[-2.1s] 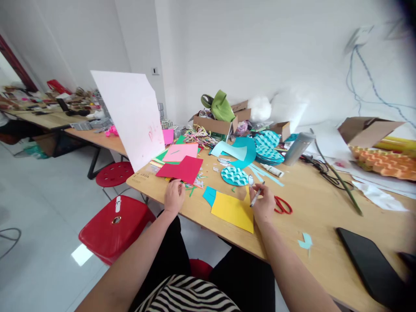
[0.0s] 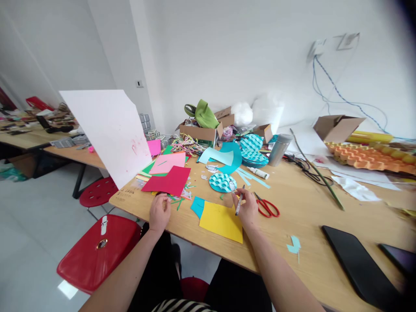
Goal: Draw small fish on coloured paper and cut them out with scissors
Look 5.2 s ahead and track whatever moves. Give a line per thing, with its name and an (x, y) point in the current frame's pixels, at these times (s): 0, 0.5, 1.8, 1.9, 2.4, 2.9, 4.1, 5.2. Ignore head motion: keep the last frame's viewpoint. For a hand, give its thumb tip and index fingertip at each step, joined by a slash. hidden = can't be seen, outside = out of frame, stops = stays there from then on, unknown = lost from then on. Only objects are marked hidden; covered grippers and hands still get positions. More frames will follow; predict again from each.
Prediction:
grey pen: (239, 202) (239, 202) (235, 206) (234, 206) (233, 205) (226, 209) (241, 192) (277, 203)
small outlined paper fish template: (233, 185) (233, 186) (225, 188) (224, 188) (224, 190) (216, 195) (213, 169) (211, 167)
left hand: (168, 199)/(169, 201) (169, 199)/(169, 201) (173, 200)/(170, 200) (173, 200)/(170, 199) (174, 198)/(173, 196) (213, 196)/(214, 188) (212, 166)/(209, 165) (198, 211)/(208, 208)
right hand: (233, 194)/(236, 192) (233, 194)/(236, 192) (229, 198)/(229, 193) (229, 198)/(228, 193) (229, 197)/(227, 194) (223, 204)/(218, 197) (238, 187)/(235, 181) (266, 204)/(268, 201)

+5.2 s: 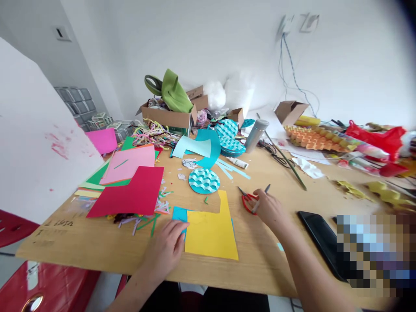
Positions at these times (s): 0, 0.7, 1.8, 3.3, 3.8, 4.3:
grey pen: (261, 198) (221, 183) (231, 212) (251, 204) (240, 209) (239, 211)
yellow paper sheet: (212, 232) (212, 232) (212, 234) (221, 232) (209, 236) (209, 236)
left hand: (181, 234)/(193, 225) (180, 235)/(190, 225) (180, 235)/(190, 225) (180, 234)/(189, 221) (141, 228)/(158, 208) (128, 208)/(138, 198)
right hand: (251, 201)/(252, 196) (207, 191)/(214, 174) (226, 211)/(223, 205) (237, 206)/(238, 196) (228, 208)/(228, 202) (230, 209)/(228, 205)

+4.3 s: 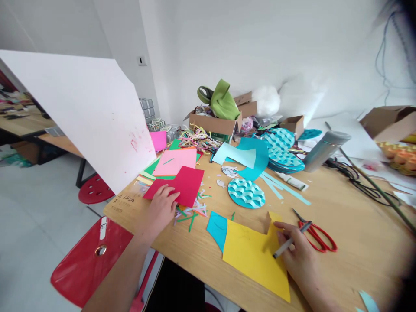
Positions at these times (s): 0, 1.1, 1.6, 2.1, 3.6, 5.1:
grey pen: (292, 240) (243, 214) (223, 196) (289, 244) (316, 227) (279, 254)
red paper sheet: (178, 186) (181, 184) (203, 208) (232, 240) (274, 262) (275, 258)
left hand: (172, 200)/(180, 194) (143, 185)/(149, 168) unknown
right hand: (278, 233)/(275, 227) (235, 217)/(233, 210) (211, 191)/(211, 193) (265, 223)/(262, 229) (294, 216)/(300, 218) (264, 256)/(265, 249)

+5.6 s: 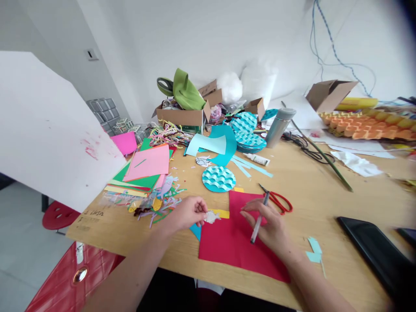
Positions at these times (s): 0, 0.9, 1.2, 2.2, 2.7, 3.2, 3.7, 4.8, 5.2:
grey pen: (260, 218) (231, 226) stops
left hand: (207, 217)/(205, 214) (211, 245)/(220, 242) (210, 246)/(219, 241) (210, 248)/(217, 242) (210, 248)/(216, 241) (210, 247)/(216, 232) (212, 244)/(217, 229) (204, 250)/(215, 240) (219, 251)/(219, 230)
right hand: (244, 213)/(245, 213) (220, 224)/(217, 224) (221, 225)/(217, 228) (219, 222)/(217, 225) (220, 223)/(216, 226) (220, 223)/(216, 227) (223, 221)/(216, 224) (219, 222)/(213, 222) (219, 222)/(213, 222)

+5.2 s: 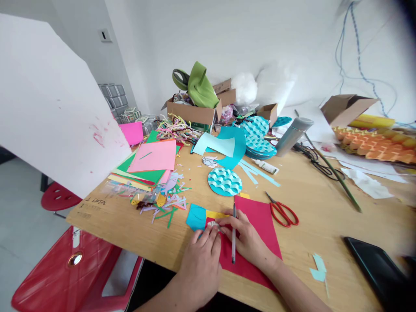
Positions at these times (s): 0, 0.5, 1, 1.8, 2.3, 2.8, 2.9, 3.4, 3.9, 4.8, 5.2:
grey pen: (234, 233) (243, 210) (226, 211) (224, 212) (225, 212) (227, 210) (227, 210) (230, 208) (231, 207) (236, 210) (236, 210)
left hand: (221, 256)/(222, 234) (226, 254)/(224, 240) (226, 254)/(223, 240) (226, 255)/(223, 236) (225, 254)/(223, 236) (225, 254)/(223, 239) (225, 253)/(223, 240) (224, 249)/(223, 242) stops
right hand: (224, 227)/(218, 226) (229, 199)/(221, 207) (213, 213)/(215, 219) (214, 213)/(213, 219) (215, 212)/(214, 219) (217, 210)/(217, 216) (218, 210)/(218, 216) (220, 209)/(220, 216) (219, 210)/(221, 217) (222, 210)/(225, 218) (224, 210)/(226, 218)

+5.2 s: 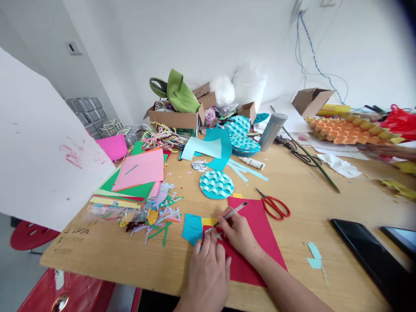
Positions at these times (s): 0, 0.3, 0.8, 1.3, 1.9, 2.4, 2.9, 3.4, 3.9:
grey pen: (231, 213) (231, 214) (232, 215) (231, 215) (232, 215) (233, 215) (233, 215) (235, 222) (240, 232)
right hand: (219, 215)/(221, 223) (220, 215)/(222, 224) (220, 217)/(223, 225) (220, 217)/(221, 225) (221, 218)/(223, 226) (222, 218)/(224, 225) (222, 217)/(225, 225) (219, 223)/(225, 229) (221, 225)/(228, 234)

